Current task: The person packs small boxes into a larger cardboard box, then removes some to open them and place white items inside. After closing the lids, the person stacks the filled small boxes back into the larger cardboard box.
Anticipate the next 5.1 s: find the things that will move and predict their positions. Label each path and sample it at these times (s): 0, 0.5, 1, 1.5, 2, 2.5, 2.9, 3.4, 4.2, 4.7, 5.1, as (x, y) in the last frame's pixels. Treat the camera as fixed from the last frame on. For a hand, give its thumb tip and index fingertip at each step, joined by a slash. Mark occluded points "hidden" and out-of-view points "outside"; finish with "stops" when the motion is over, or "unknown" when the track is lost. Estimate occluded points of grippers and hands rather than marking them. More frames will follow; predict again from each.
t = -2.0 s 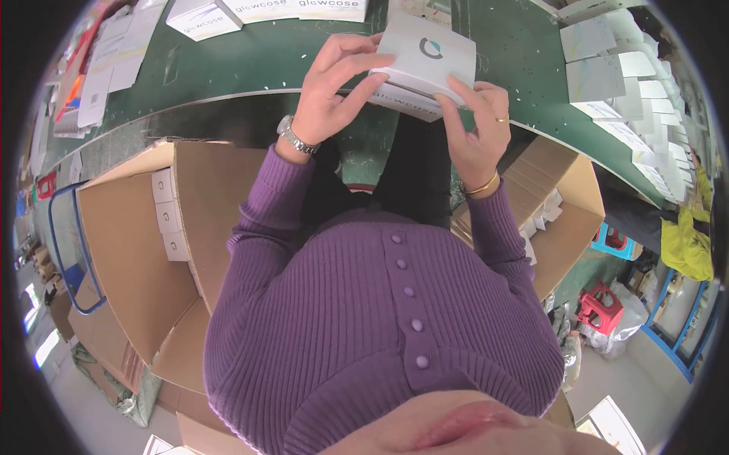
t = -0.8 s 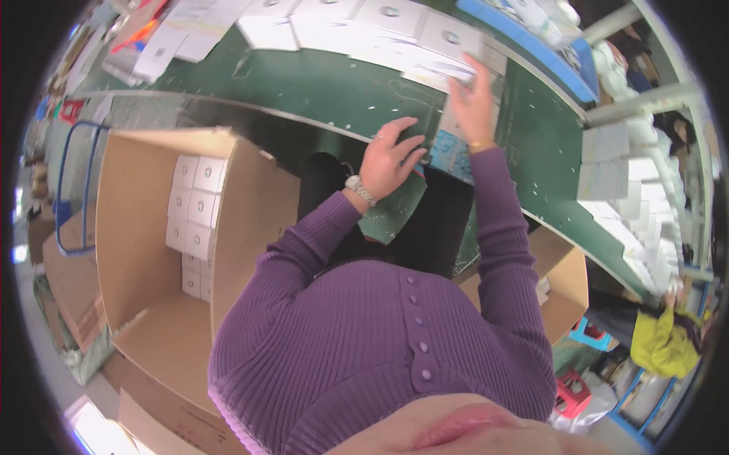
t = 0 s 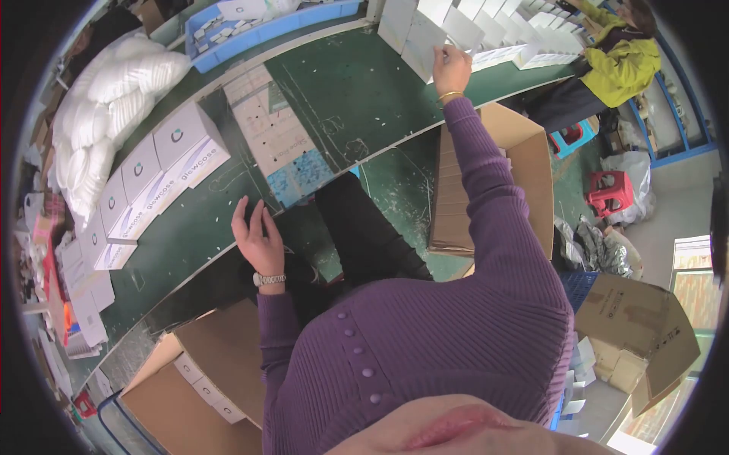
white Glowcose box: (427, 49) (322, 119) (278, 163) (286, 162) (285, 168) (288, 170) (287, 171) (278, 149) (231, 115) stops
white Glowcose box: (398, 23) (398, 23) (398, 23) (398, 23) (398, 23) (398, 23) (398, 23) (398, 23) (409, 20) (387, 42) (286, 164)
left hand: (262, 209)/(261, 200) (271, 205)/(258, 181) (261, 189)/(248, 157) (286, 175)/(290, 155) (286, 183)/(269, 158) (278, 202)/(266, 179) (283, 201)/(272, 186) (281, 198)/(259, 178) (282, 196)/(277, 189) (283, 194)/(278, 185) (273, 197)/(255, 165)
right hand: (431, 46)/(440, 53) (305, 163)/(307, 152) (317, 140)/(300, 133) (313, 108)/(307, 97) (318, 167)/(309, 147) (315, 173)/(315, 157) (321, 176)/(318, 168) (301, 173)/(299, 143) (389, 20)/(412, 15) (386, 39)/(392, 52) (303, 188)/(305, 185)

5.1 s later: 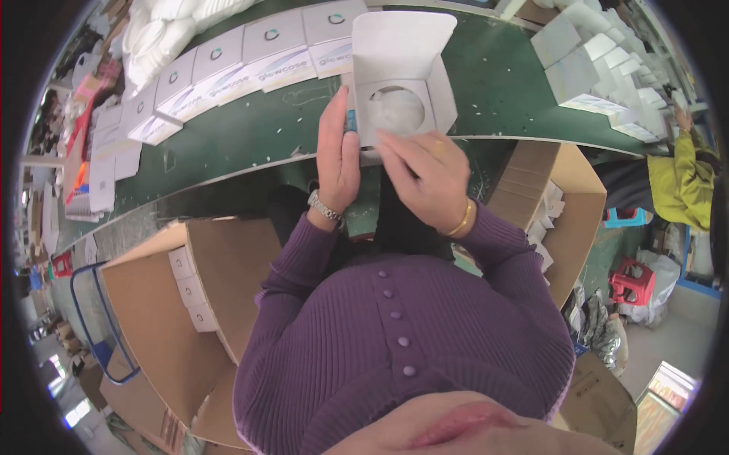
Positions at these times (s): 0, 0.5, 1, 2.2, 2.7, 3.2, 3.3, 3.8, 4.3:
white Glowcose box: (399, 105) (385, 120) (379, 121) (383, 123) (386, 118) (383, 122) (383, 123) (384, 122) (386, 136)
left hand: (353, 133)/(346, 95) (364, 126)/(367, 92) (375, 127)/(331, 77) (365, 154)/(363, 132) (364, 149)/(360, 129) (357, 136)/(342, 126) (339, 131)/(344, 131) (347, 124)/(348, 110) (430, 196)/(433, 170)
right hand: (392, 137)/(394, 135) (403, 107)/(430, 67) (441, 123)/(417, 114) (401, 157)/(406, 144) (393, 165)/(413, 135) (381, 175)/(433, 96) (381, 176)/(430, 98) (378, 173)/(423, 98) (400, 144)/(416, 103)

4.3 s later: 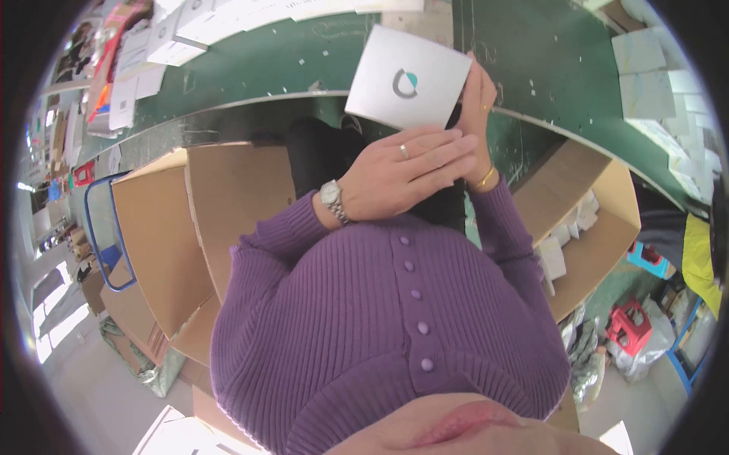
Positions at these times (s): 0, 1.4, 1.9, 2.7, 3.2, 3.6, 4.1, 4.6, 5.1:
white Glowcose box: (387, 5) (269, 64) (243, 75) (208, 308) (220, 285) (214, 287) (223, 296) (219, 288) (219, 288)
white Glowcose box: (407, 82) (359, 27) (342, 33) (199, 269) (224, 252) (224, 253) (238, 259) (243, 251) (243, 230)
left hand: (452, 166)/(464, 136) (324, 75)/outside (293, 93)/(292, 12) (218, 267)/(199, 271) (251, 246)/(231, 257) (255, 251)/(232, 262) (267, 259)/(243, 262) (258, 236)/(239, 257) (244, 230)/(250, 249)
right hand: (435, 93)/(466, 51) (380, 53)/outside (336, 84)/outside (252, 155)/(234, 128) (271, 152)/(257, 123) (280, 168)/(268, 144) (289, 176)/(279, 154) (304, 172)/(293, 149) (306, 176)/(296, 155)

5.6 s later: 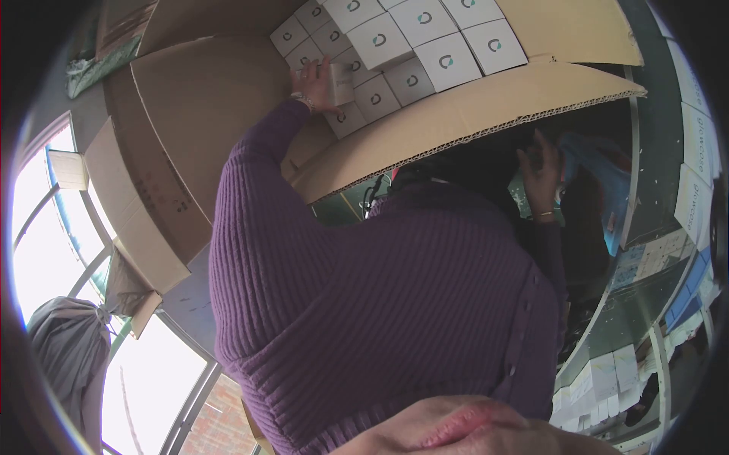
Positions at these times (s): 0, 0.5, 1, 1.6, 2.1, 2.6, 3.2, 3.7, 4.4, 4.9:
white Glowcose box: (697, 208) (697, 208) (697, 208) (697, 208) (697, 208) (697, 208) (697, 208) (699, 218) (690, 232) (684, 226)
white Glowcose box: (330, 85) (341, 98) (345, 101) (375, 83) (394, 91) (411, 91) (391, 73) hidden hidden hidden
white Glowcose box: (699, 142) (699, 142) (699, 142) (699, 142) (699, 142) (699, 142) (699, 142) hidden (681, 187) (665, 160)
left hand: (342, 115)/(327, 57) (339, 114)/(325, 82) (335, 126)/(334, 74) (391, 75)/(364, 29) (399, 54)/(361, 79) (378, 64)/(369, 88) (380, 72)/(373, 58) outside unknown
right hand: (521, 151)/(536, 131) (522, 157)/(536, 138) (523, 157)/(535, 138) (527, 152)/(532, 138) (526, 149)/(530, 137) (523, 144)/(526, 132) (654, 193)/(662, 185) unknown

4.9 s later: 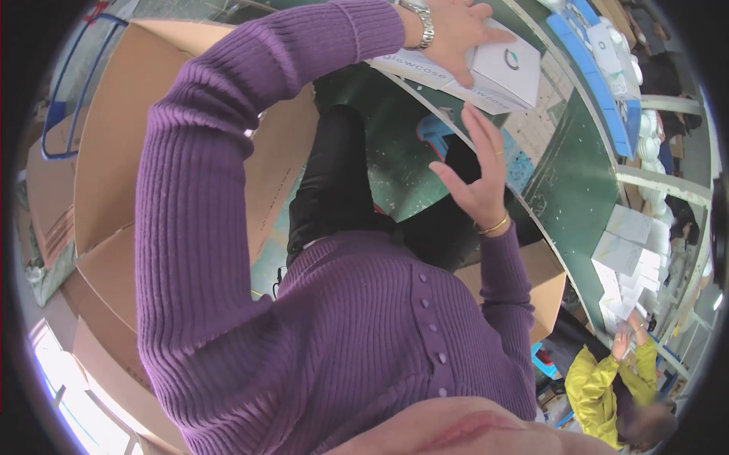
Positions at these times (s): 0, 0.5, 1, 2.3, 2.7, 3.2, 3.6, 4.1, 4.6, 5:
white Glowcose box: (505, 68) (119, 165) (150, 206) (161, 184) stops
white Glowcose box: (429, 55) (98, 193) (182, 227) (186, 201) (176, 197) stops
white Glowcose box: outside outside outside outside outside (472, 38) (483, 59) (504, 65) (299, 134) (185, 211)
white Glowcose box: hidden outside outside outside outside outside (403, 26) (424, 31) (236, 188) (184, 264)
right hand: (437, 159)/(466, 110) (371, 159)/(370, 131) (339, 166)/(351, 132) outside outside (405, 20)/outside (461, 85)/(507, 11) (413, 186)/(446, 145) unknown

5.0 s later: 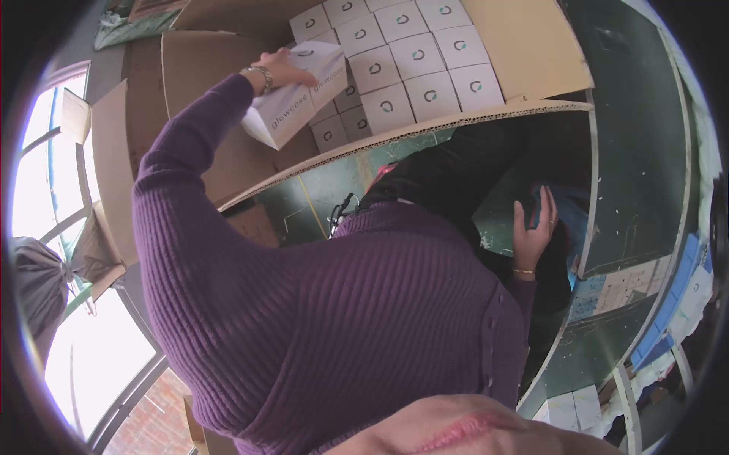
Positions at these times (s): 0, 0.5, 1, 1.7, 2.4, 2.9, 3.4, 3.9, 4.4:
white Glowcose box: (319, 68) (310, 82) (311, 84) (331, 94) hidden hidden hidden hidden hidden
white Glowcose box: (277, 111) (299, 128) (317, 129) (342, 133) hidden hidden hidden hidden hidden
left hand: (315, 76)/(288, 55) (322, 97)/(281, 84) (330, 88)/(281, 88) (292, 68)/(286, 76) (291, 80)/(291, 70) outside unknown
right hand: (520, 203)/(540, 187) (514, 197)/(532, 181) (494, 188)/(510, 169) (493, 185)/(514, 170) (473, 145)/(518, 115) (585, 305)/(601, 309) unknown

